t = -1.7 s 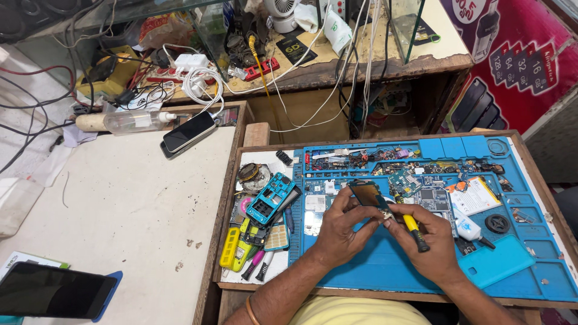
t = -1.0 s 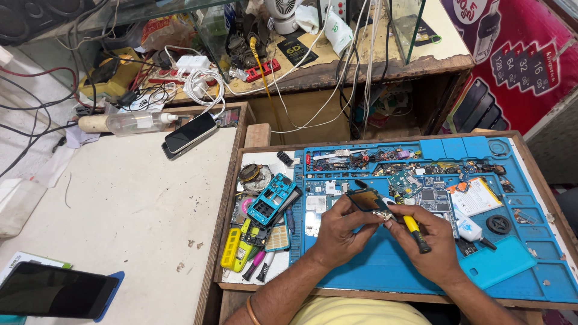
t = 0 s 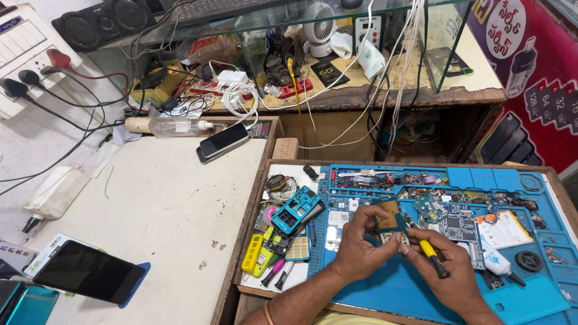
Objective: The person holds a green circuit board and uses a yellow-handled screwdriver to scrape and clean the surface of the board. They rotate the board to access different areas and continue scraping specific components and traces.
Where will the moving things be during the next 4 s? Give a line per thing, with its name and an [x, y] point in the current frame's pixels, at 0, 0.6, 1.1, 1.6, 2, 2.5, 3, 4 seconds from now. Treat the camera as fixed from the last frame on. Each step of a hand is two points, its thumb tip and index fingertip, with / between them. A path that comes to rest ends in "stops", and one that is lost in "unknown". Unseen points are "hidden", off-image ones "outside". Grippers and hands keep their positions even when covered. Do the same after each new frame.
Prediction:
green circuit board with white keypad: [391, 224] [393, 226] [398, 229] [393, 228] [397, 222] [399, 221] [405, 219] [407, 226]
yellow-handled screwdriver: [430, 252] [437, 249] [436, 249] [431, 250] [435, 248] [437, 247] [444, 245] [449, 251]
left hand: [397, 236]/[385, 215] [395, 234]/[371, 187] [398, 244]/[384, 194] [397, 243]/[386, 194] [400, 238]/[377, 188] [399, 238]/[381, 193] [402, 241]/[391, 203] [397, 234]/[396, 211]
right hand: [408, 254]/[408, 234] [413, 244]/[408, 235] [414, 244]/[409, 239] [408, 247]/[405, 238] [412, 244]/[408, 234] [415, 243]/[411, 232] [421, 239]/[417, 228] [423, 237]/[415, 238]

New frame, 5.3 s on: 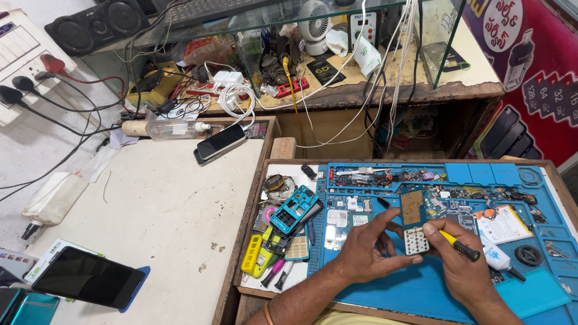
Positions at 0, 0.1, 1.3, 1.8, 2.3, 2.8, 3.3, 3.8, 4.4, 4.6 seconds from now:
green circuit board with white keypad: [414, 222] [414, 222] [409, 222] [411, 222] [411, 221] [411, 220] [411, 221] [403, 223] [395, 228] [394, 229]
yellow-handled screwdriver: [453, 243] [453, 243] [451, 242] [451, 241] [450, 241] [451, 241] [450, 241] [445, 244] [437, 247] [435, 247]
left hand: [414, 264]/[399, 206] [413, 264]/[398, 206] [413, 265]/[394, 207] [412, 263]/[397, 207] [411, 262]/[395, 205] [410, 262]/[393, 203] [411, 262]/[395, 204] [393, 233]/[391, 208] [381, 242]/[381, 214] [381, 241]/[380, 215]
right hand: [431, 229]/[420, 233] [430, 229]/[419, 233] [428, 228]/[417, 233] [429, 229]/[417, 233] [428, 228]/[417, 232] [429, 228]/[418, 231] [428, 228]/[418, 232] [418, 234]/[412, 236] [411, 240]/[403, 243] [409, 240]/[401, 242]

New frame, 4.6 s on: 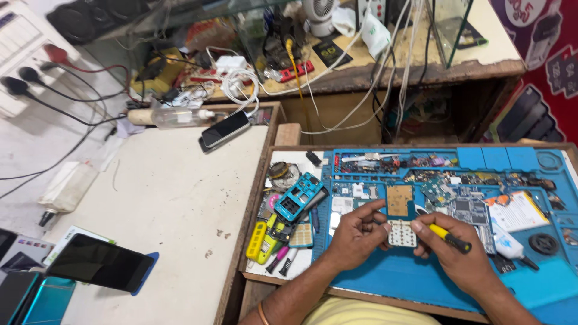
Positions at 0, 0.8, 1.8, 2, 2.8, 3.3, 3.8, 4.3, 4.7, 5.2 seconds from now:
left hand: [387, 228]/[387, 201] [385, 228]/[386, 207] [385, 229]/[386, 205] [385, 229]/[386, 205] [386, 231]/[387, 203] [389, 233]/[390, 208] [387, 228]/[388, 212] stops

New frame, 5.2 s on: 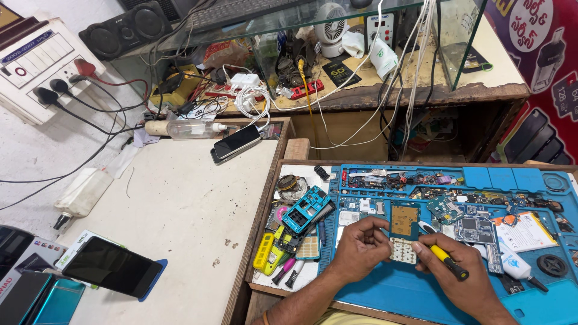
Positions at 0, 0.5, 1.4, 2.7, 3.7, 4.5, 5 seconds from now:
green circuit board with white keypad: [405, 234] [405, 231] [418, 220] [412, 224] [401, 234] stops
yellow-handled screwdriver: [443, 256] [446, 257] [461, 248] [457, 248] [443, 256] stops
left hand: [388, 247]/[390, 229] [389, 245]/[391, 227] [372, 159]/[362, 169] [391, 233]/[400, 222] [390, 243]/[387, 238] [390, 245]/[388, 235] [396, 249]/[390, 239]
right hand: [419, 251]/[414, 244] [420, 250]/[416, 245] [433, 236]/[430, 233] [429, 239]/[424, 241] [415, 248]/[414, 245] stops

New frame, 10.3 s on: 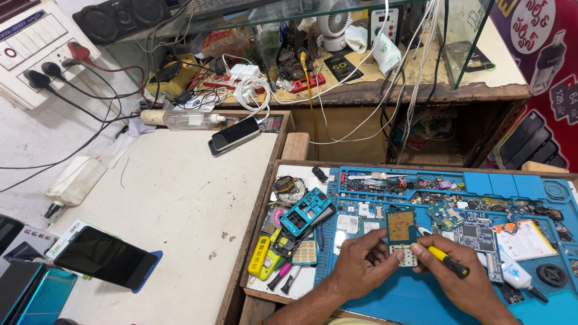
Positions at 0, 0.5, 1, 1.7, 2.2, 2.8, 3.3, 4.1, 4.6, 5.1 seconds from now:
yellow-handled screwdriver: [443, 257] [444, 258] [444, 260] [437, 263] stops
left hand: [400, 257]/[397, 232] [402, 260]/[397, 237] [402, 259]/[394, 253] [397, 251]/[394, 248] [393, 251]/[396, 244] [393, 252]/[393, 248] [398, 255]/[397, 252] stops
right hand: [419, 253]/[410, 249] [418, 253]/[411, 249] [417, 256]/[411, 253] [414, 261]/[408, 255] stops

